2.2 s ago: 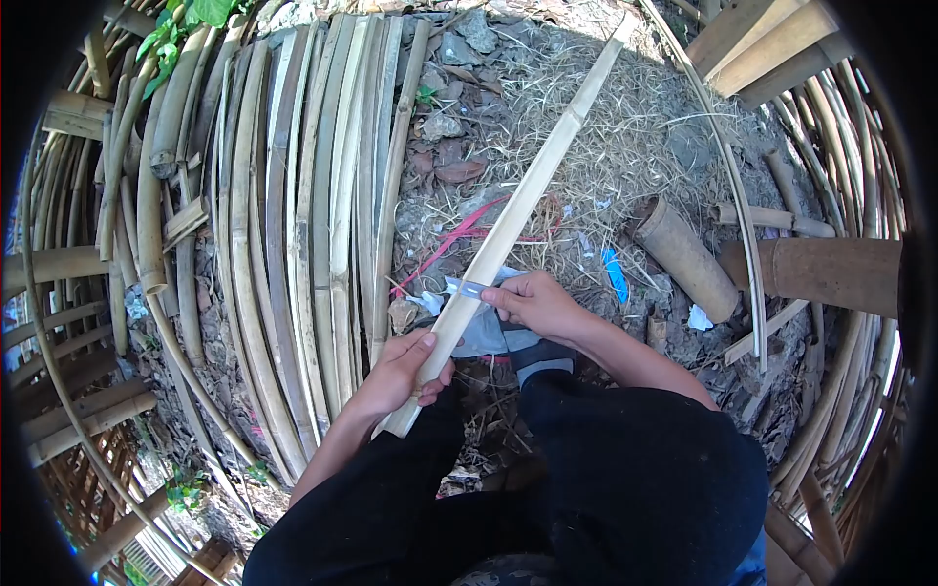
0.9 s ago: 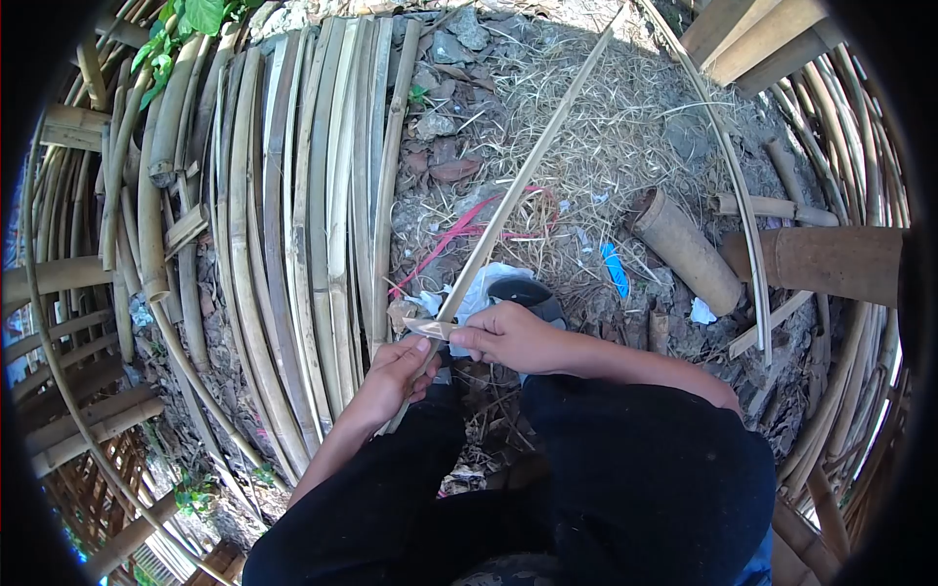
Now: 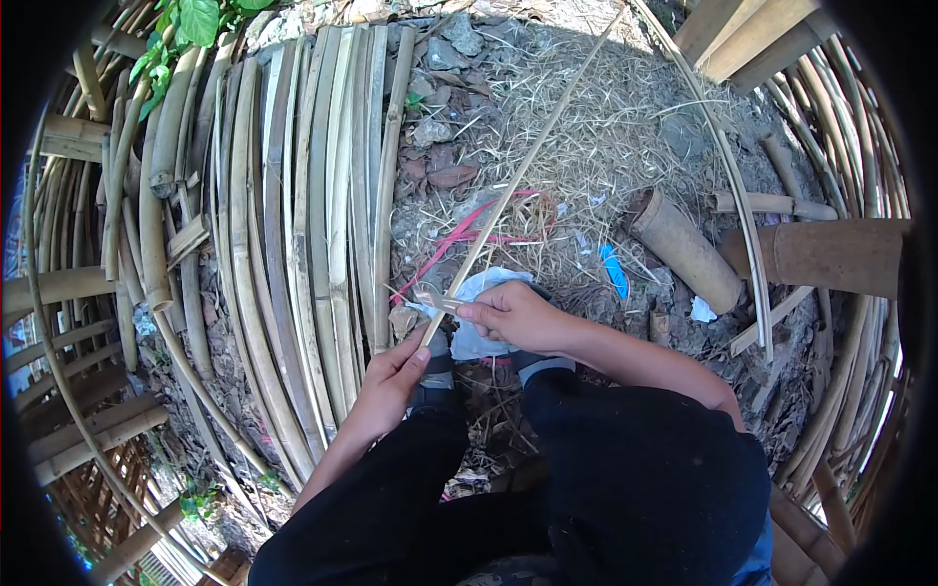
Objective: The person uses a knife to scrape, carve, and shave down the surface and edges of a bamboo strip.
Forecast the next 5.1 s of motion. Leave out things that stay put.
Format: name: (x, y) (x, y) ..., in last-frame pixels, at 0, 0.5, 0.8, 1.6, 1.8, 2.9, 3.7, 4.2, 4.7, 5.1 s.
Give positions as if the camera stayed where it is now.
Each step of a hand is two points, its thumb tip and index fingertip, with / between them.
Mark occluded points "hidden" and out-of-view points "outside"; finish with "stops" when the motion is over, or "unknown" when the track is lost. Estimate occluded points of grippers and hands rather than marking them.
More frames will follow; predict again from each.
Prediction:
small knife with green handle: (457, 308) (447, 336) (471, 289) (465, 313) (467, 306) (462, 328) (487, 277) (500, 257) (470, 304) (527, 194)
left hand: (426, 352)/(432, 330) (423, 350)/(439, 342) (422, 343)/(440, 351) (423, 345)/(431, 371) (424, 343)/(432, 369) (416, 352)/(437, 368) (416, 356)/(447, 360) stops
right hand: (458, 307)/(480, 335) (451, 338)/(476, 360) (474, 292)/(498, 317) (462, 325)/(483, 340) (469, 315)/(489, 330) (459, 340)/(485, 356) (485, 286)/(508, 305) (495, 263)/(515, 282) (469, 316)/(499, 325) (527, 202)/(534, 226)

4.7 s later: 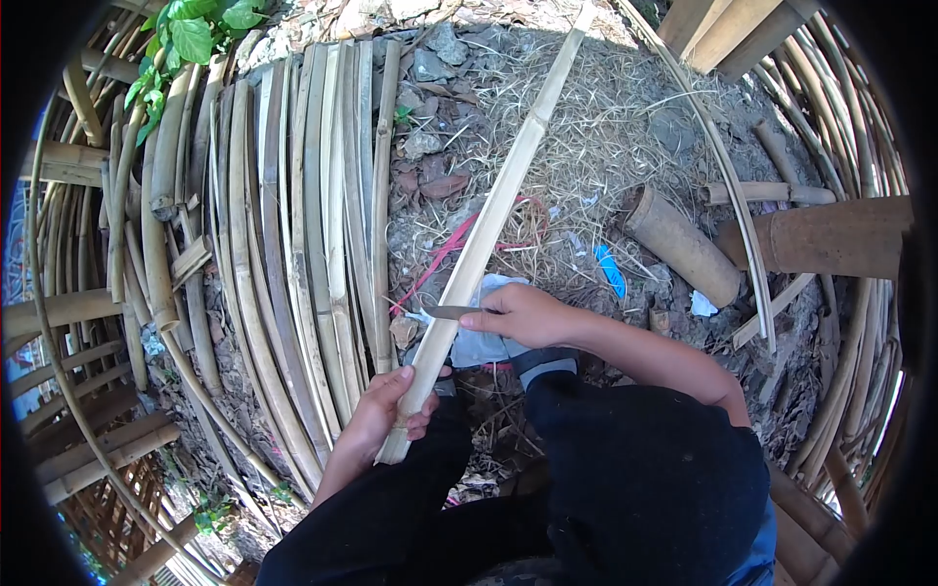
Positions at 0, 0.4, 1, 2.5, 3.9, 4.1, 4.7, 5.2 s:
small knife with green handle: (465, 312) (516, 201) (494, 243) (481, 252) (493, 224) (508, 200) (509, 188) (501, 210)
left hand: (410, 363)/(444, 373) (409, 364)/(443, 371) (413, 365)/(424, 396) (415, 371)/(417, 345) (413, 368)/(416, 346) (414, 371)/(420, 350) (413, 369)/(419, 348) (413, 374)/(425, 363)
right hand: (463, 325)/(495, 332) (515, 209)/(526, 231) (486, 258)/(518, 256) (485, 265)/(515, 265) (493, 242)/(525, 243) (509, 212)/(537, 221) (510, 196)/(534, 207) (502, 221)/(525, 223)

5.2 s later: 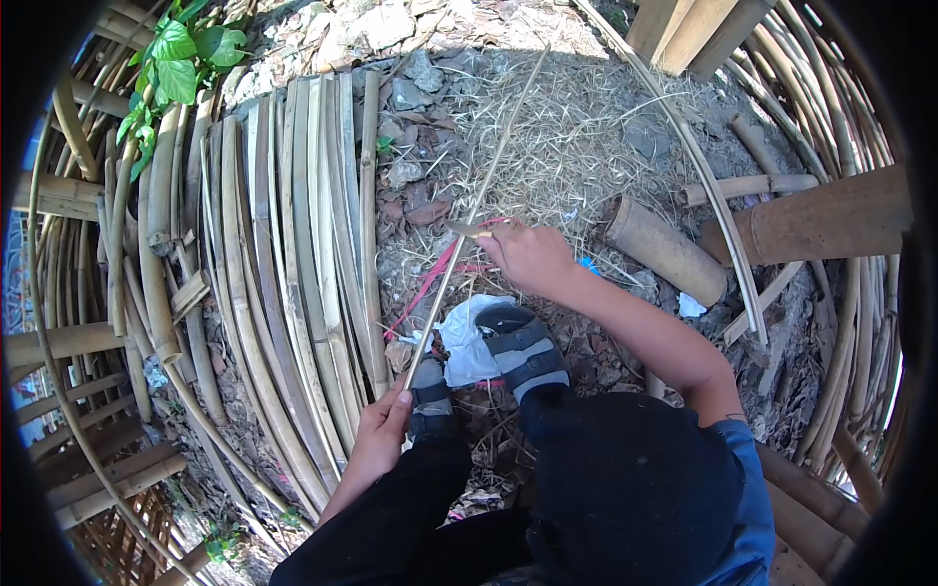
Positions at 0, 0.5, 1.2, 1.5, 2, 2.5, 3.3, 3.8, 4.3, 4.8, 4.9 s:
small knife with green handle: (481, 233) (464, 265) (487, 214) (487, 214) (487, 201) (497, 187) (533, 139) (506, 224) (447, 343) (476, 261) (444, 342)
right hand: (482, 244)/(506, 243) (469, 275)/(498, 273) (490, 222)/(518, 233) (491, 218)/(518, 232) (496, 206)/(522, 218) (502, 191)/(525, 203) (536, 145)/(562, 172) (501, 227)/(524, 236) (453, 352)/(480, 337) (477, 275)/(503, 270) (449, 355)/(477, 339)

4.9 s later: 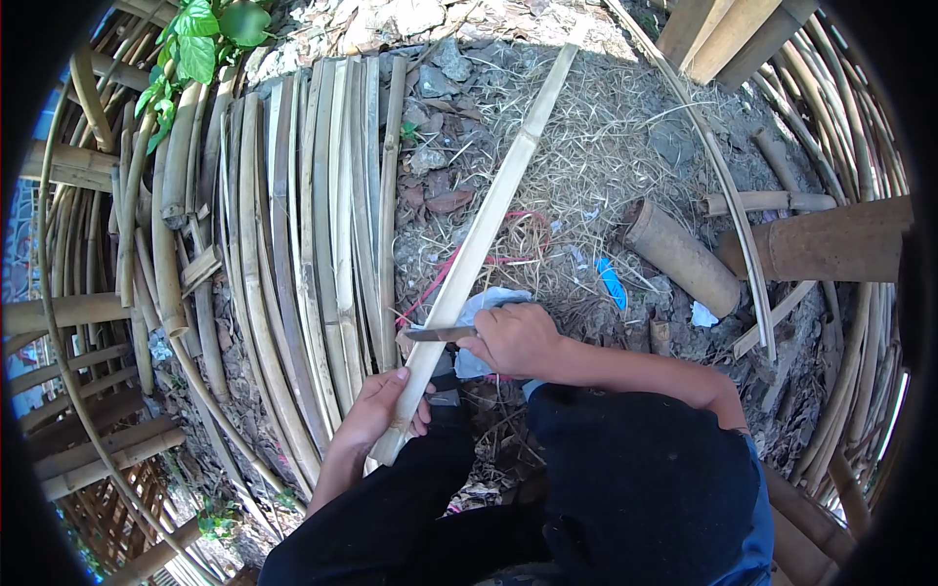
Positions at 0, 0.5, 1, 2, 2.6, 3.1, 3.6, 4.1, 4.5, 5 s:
small knife with green handle: (459, 333) (465, 305) (477, 289) (493, 249) (451, 373) (490, 288) (508, 237) (472, 287) (479, 281) (536, 156)
left hand: (403, 366)/(429, 390) (398, 359)/(414, 394) (406, 355)/(418, 394) (410, 359)/(421, 399) (412, 361)/(423, 401) (407, 360)/(417, 399) (416, 364)/(426, 403) (409, 363)/(418, 405) stops
right hand: (463, 346)/(492, 331) (472, 307)/(501, 304) (475, 299)/(506, 296) (497, 261)/(522, 265) (458, 380)/(484, 361) (491, 302)/(523, 295) (509, 246)/(535, 251) (478, 298)/(505, 293) (493, 271)/(518, 270) (541, 161)/(563, 179)

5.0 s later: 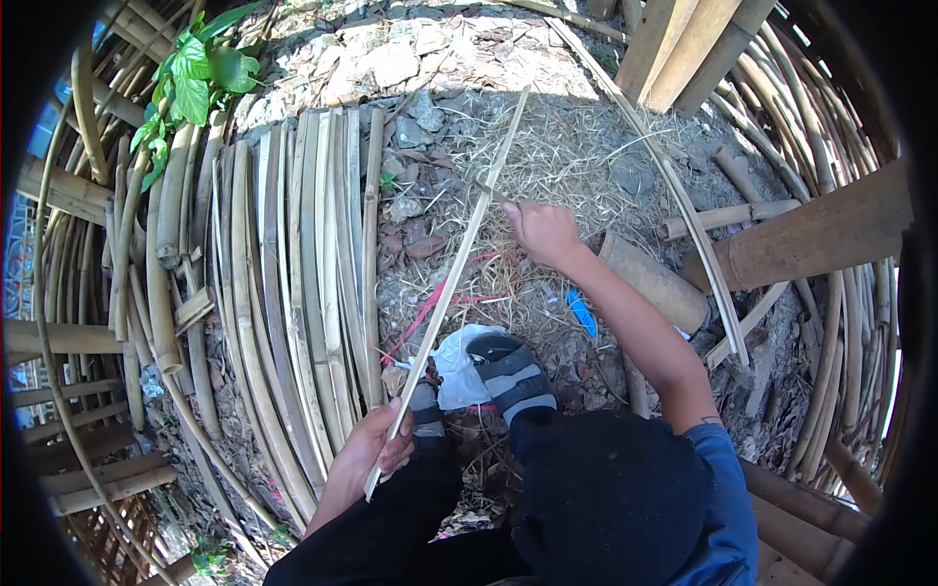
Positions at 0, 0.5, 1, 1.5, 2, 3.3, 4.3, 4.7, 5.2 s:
long pale bamboo strip: (448, 287) (446, 281) (446, 283) (449, 277) (444, 273) (101, 285) (83, 111) hidden hidden
small knife with green handle: (501, 201) (508, 184) (507, 182) (506, 176) (524, 159) (726, 213) hidden hidden hidden
left hand: (392, 396)/(403, 431) (389, 397)/(396, 428) (391, 399)/(399, 433) (392, 401)/(394, 433) (385, 404)/(388, 433) (253, 581)/(236, 563) (279, 585)/(262, 575) (256, 577)/(244, 562) (178, 522)/(166, 495)
right hand: (506, 206)/(527, 220) (507, 183)/(523, 203) (495, 215)/(521, 214) (506, 184)/(532, 194) (526, 163)/(550, 177) (704, 243)/(729, 232) unknown

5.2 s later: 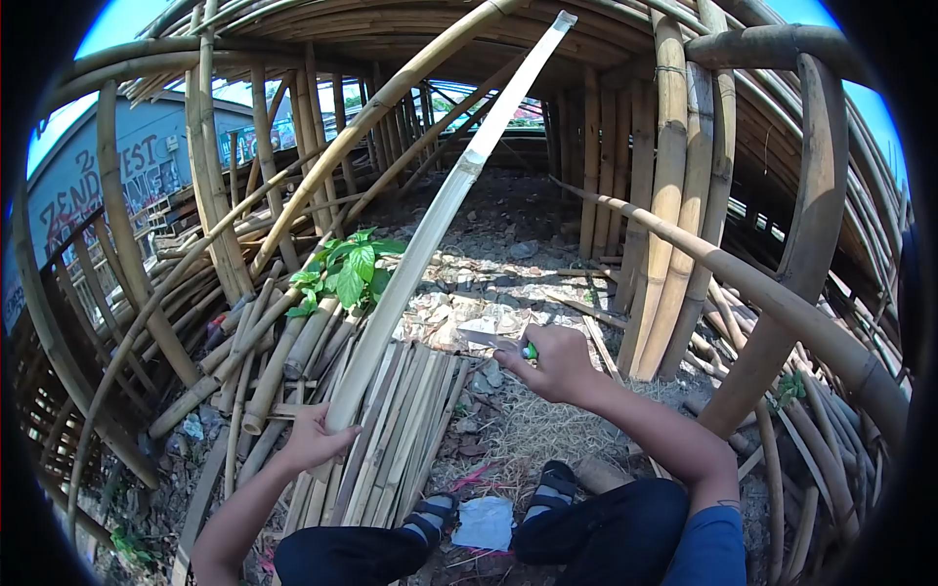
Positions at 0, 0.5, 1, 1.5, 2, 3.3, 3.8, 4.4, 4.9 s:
long pale bamboo strip: (427, 242) (479, 332) (469, 358) (487, 333) (494, 331) (482, 329) (484, 340) (497, 329) (496, 330)
small knife with green handle: (513, 346) (489, 401) (482, 414) (477, 423) (504, 387) (512, 369) (473, 409) (469, 429) (480, 412)
left hand: (358, 430)/(352, 423) (444, 402)/(460, 422) (442, 405)/(461, 422) (455, 398)/(470, 418) (449, 403)/(469, 424) (438, 401)/(456, 429) (449, 405)/(462, 429) stops
right hand: (503, 352)/(533, 354) (492, 411)/(493, 424) (484, 411)/(488, 438) (475, 421)/(482, 442) (502, 384)/(508, 408) (511, 363)/(508, 388) (463, 416)/(486, 417) (461, 438)/(486, 434) (468, 422)/(494, 417)

